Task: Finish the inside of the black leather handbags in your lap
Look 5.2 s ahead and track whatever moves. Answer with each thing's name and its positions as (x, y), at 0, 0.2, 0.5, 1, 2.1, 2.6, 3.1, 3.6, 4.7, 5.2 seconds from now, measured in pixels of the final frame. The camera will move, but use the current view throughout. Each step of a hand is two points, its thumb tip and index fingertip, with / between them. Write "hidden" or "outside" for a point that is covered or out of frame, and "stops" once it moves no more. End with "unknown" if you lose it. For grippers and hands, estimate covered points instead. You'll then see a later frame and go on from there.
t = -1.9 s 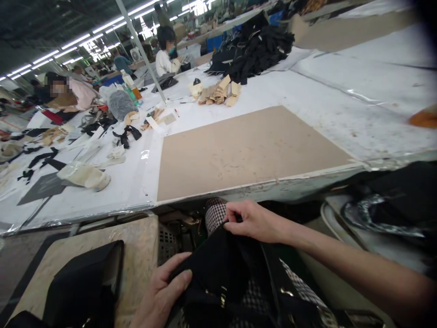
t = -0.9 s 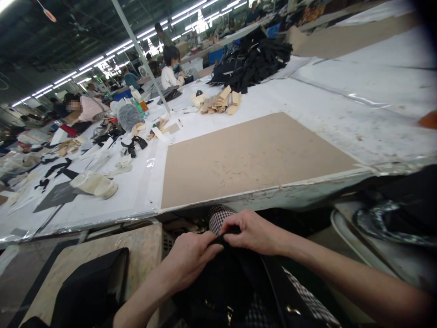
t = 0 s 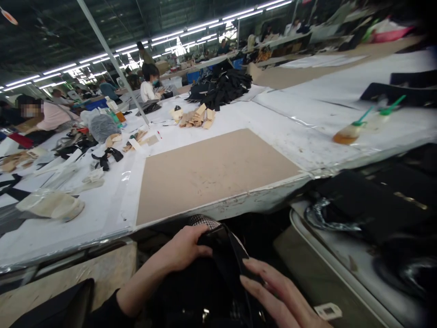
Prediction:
black leather handbag with gold hardware: (212, 282) (220, 289) (245, 299) (244, 277) (238, 292) (240, 291) (237, 285) (238, 283) (241, 293) (241, 291)
left hand: (215, 253)/(224, 237) (223, 259)/(231, 246) (194, 270)/(198, 265) (221, 257)/(224, 249) (211, 252)/(201, 274) (204, 261)/(203, 261) (205, 262)/(200, 263) (205, 263)/(200, 261) (203, 262)/(196, 262) (215, 287)/(204, 263)
right hand: outside/(245, 283) outside/(257, 263) (311, 297)/(283, 262) (272, 254)/(256, 246) (233, 279)/(236, 276) (221, 258)/(207, 244) (220, 261)/(211, 256) (223, 270)/(208, 259) (225, 269)/(220, 268) (221, 263)/(216, 256)

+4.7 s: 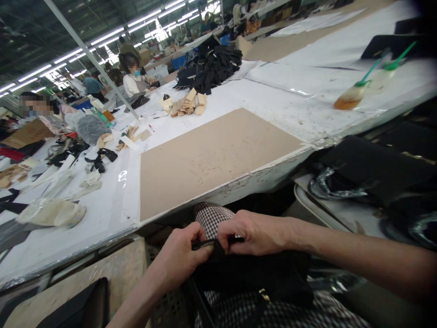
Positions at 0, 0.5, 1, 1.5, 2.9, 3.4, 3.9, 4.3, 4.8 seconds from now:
black leather handbag with gold hardware: (253, 273) (253, 271) (255, 275) (256, 278) (257, 283) stops
left hand: (210, 248)/(203, 249) (225, 271)/(211, 249) (214, 249)/(216, 251) (212, 252)/(214, 254) (214, 261)/(217, 255) (219, 270)/(217, 254) (226, 291)/(218, 252) (232, 290)/(224, 252) (226, 281)/(221, 248)
right hand: (234, 251)/(228, 251) (228, 247)/(223, 240) (230, 246)/(221, 238) (231, 255)/(221, 256) (227, 256)/(216, 253) (228, 258)/(215, 254) (229, 272)/(216, 253) (222, 254)/(222, 259) (250, 236)/(250, 233)

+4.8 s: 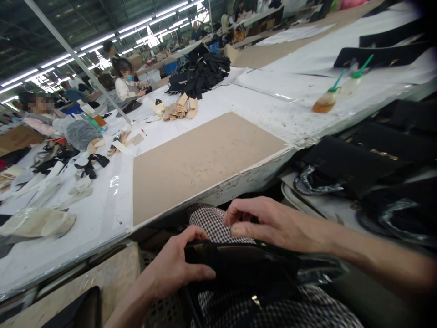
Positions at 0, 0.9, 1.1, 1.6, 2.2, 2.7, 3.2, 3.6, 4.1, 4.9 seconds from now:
black leather handbag with gold hardware: (242, 273) (250, 264) (248, 261) (243, 253) (245, 252) (248, 255) (248, 259) (246, 255) (245, 255) (248, 260)
left hand: (214, 276)/(210, 245) (224, 246)/(224, 249) (225, 242)/(223, 247) (219, 236)/(218, 241) (222, 238)/(220, 242) (224, 240)/(222, 242) (223, 238)/(222, 239) (224, 236)/(223, 236) (224, 235)/(223, 236) (224, 242)/(222, 246)
right hand: (232, 230)/(234, 229) (262, 241)/(261, 248) (258, 238)/(261, 248) (283, 217)/(264, 223) (266, 232)/(258, 226) (272, 233)/(268, 234) (275, 243)/(273, 250) (264, 235)/(263, 239) (260, 234)/(256, 241) (256, 238)/(273, 231)

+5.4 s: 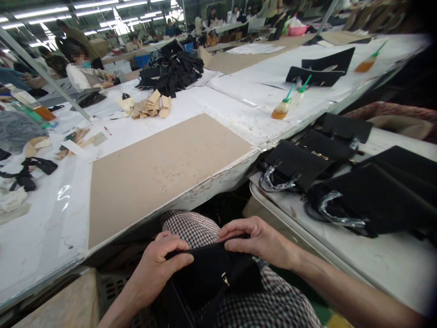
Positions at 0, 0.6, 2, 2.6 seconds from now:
black leather handbag with gold hardware: (215, 272) (219, 276) (192, 274) (203, 292)
left hand: (192, 255)/(190, 261) (205, 253)/(195, 270) (156, 277)/(158, 253) (152, 276)/(158, 267)
right hand: (226, 247)/(219, 240) (217, 246)/(217, 240) (207, 246)/(207, 248) (167, 281)/(168, 266)

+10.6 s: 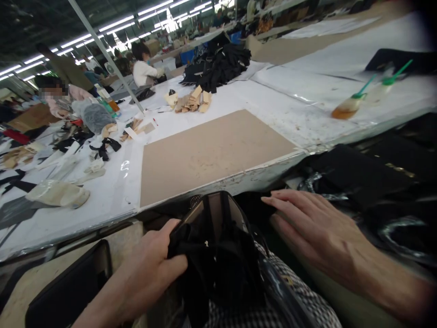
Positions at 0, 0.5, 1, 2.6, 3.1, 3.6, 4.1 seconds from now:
black leather handbag with gold hardware: (218, 255) (230, 247) (225, 260) (214, 257) (201, 253) (194, 260) (200, 264)
left hand: (181, 259)/(186, 255) (201, 262)/(210, 257) (197, 285)/(208, 273) (181, 286)/(190, 253) (175, 285)/(178, 251) (164, 287)/(166, 248) (174, 252)/(163, 259)
right hand: (286, 231)/(263, 215) (248, 266)/(232, 247) (270, 322)/outside (219, 228)/(213, 230) (196, 215)/(203, 217) (195, 218)/(199, 219) (195, 221)/(200, 222)

